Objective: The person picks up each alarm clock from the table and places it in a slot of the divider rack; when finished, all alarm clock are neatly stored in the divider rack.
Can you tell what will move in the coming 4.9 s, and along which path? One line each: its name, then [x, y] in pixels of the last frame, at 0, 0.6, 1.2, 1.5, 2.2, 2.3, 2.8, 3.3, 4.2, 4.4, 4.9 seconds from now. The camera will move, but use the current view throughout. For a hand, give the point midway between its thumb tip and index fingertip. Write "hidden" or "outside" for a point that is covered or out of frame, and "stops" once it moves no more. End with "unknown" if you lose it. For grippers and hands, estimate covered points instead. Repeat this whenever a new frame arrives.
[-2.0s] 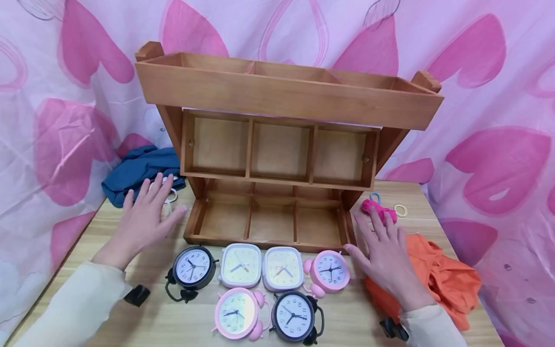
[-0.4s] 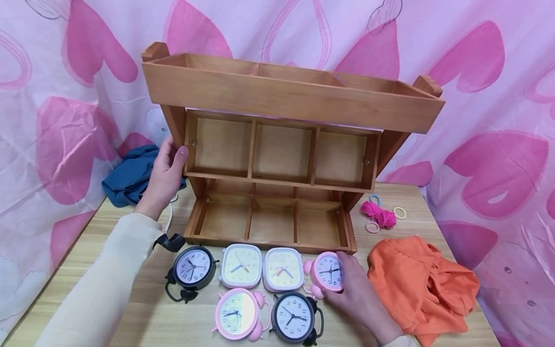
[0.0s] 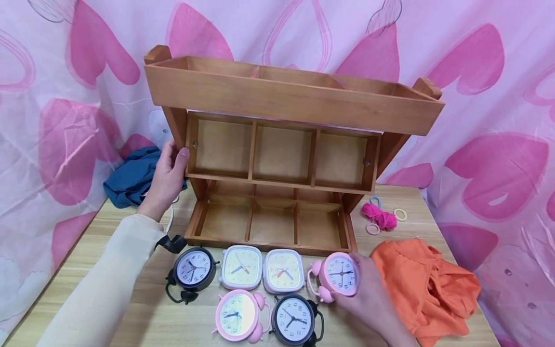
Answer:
pink twin-bell alarm clock: [340, 274] [332, 219] [322, 227] stops
black twin-bell alarm clock: [293, 319] [293, 319] [293, 319] [293, 319] [293, 319] [293, 319] [293, 322] [298, 277] [273, 217] [271, 215] [269, 219]
right hand: [342, 278] [331, 223] [325, 229] [325, 240] [302, 310] [298, 317] [292, 324] [298, 281] [274, 218] [272, 216] [270, 217]

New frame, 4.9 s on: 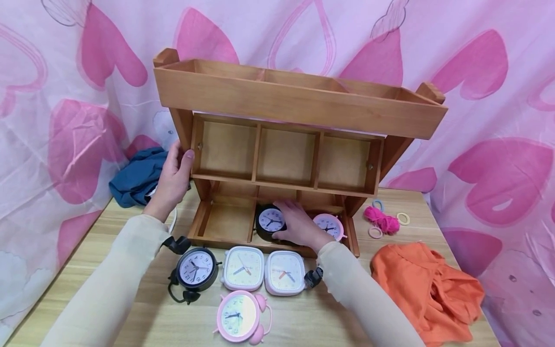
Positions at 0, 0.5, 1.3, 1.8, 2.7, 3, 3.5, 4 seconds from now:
white square alarm clock: [285, 273] [285, 273] [284, 275] [283, 279] [287, 254] [265, 226] [230, 219] [223, 222]
right hand: [273, 219] [300, 223] [296, 276] [290, 283] [293, 258] [270, 231] [234, 221] [229, 222]

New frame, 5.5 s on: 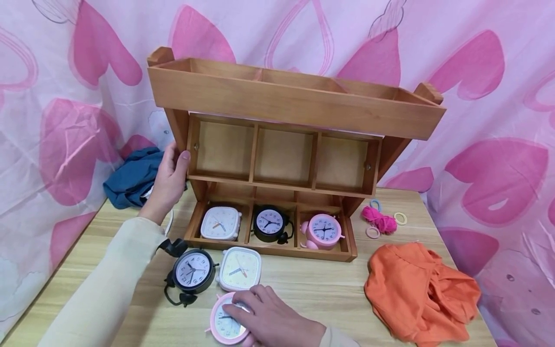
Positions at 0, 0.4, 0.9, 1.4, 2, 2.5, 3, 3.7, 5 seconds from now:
pink twin-bell alarm clock: [231, 318] [232, 318] [228, 328] [235, 325] [328, 195] [347, 158] [341, 156] [343, 161] [345, 161]
right hand: [227, 336] [232, 322] [225, 329] [233, 329] [325, 199] [345, 160] [346, 159] [344, 170] [241, 279]

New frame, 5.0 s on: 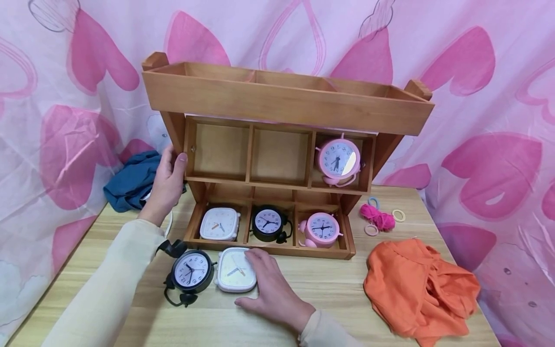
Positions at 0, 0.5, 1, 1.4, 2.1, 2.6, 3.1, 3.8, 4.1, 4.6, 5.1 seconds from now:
white square alarm clock: [237, 270] [234, 273] [233, 274] [240, 273] [279, 166] [274, 159] stops
right hand: [239, 278] [243, 278] [238, 277] [244, 276] [284, 171] [281, 164] [282, 164] [226, 238] [205, 273] [189, 280] [190, 273]

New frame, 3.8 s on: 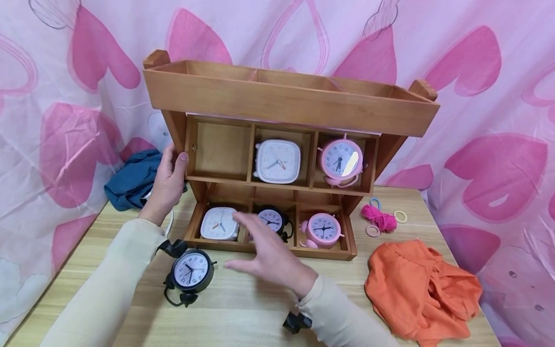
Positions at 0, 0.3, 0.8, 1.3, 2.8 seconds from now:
black twin-bell alarm clock: [192, 270] [192, 270] [189, 270] [188, 271] [222, 151]
right hand: [226, 239] [205, 273] [189, 280] [190, 273] [223, 151]

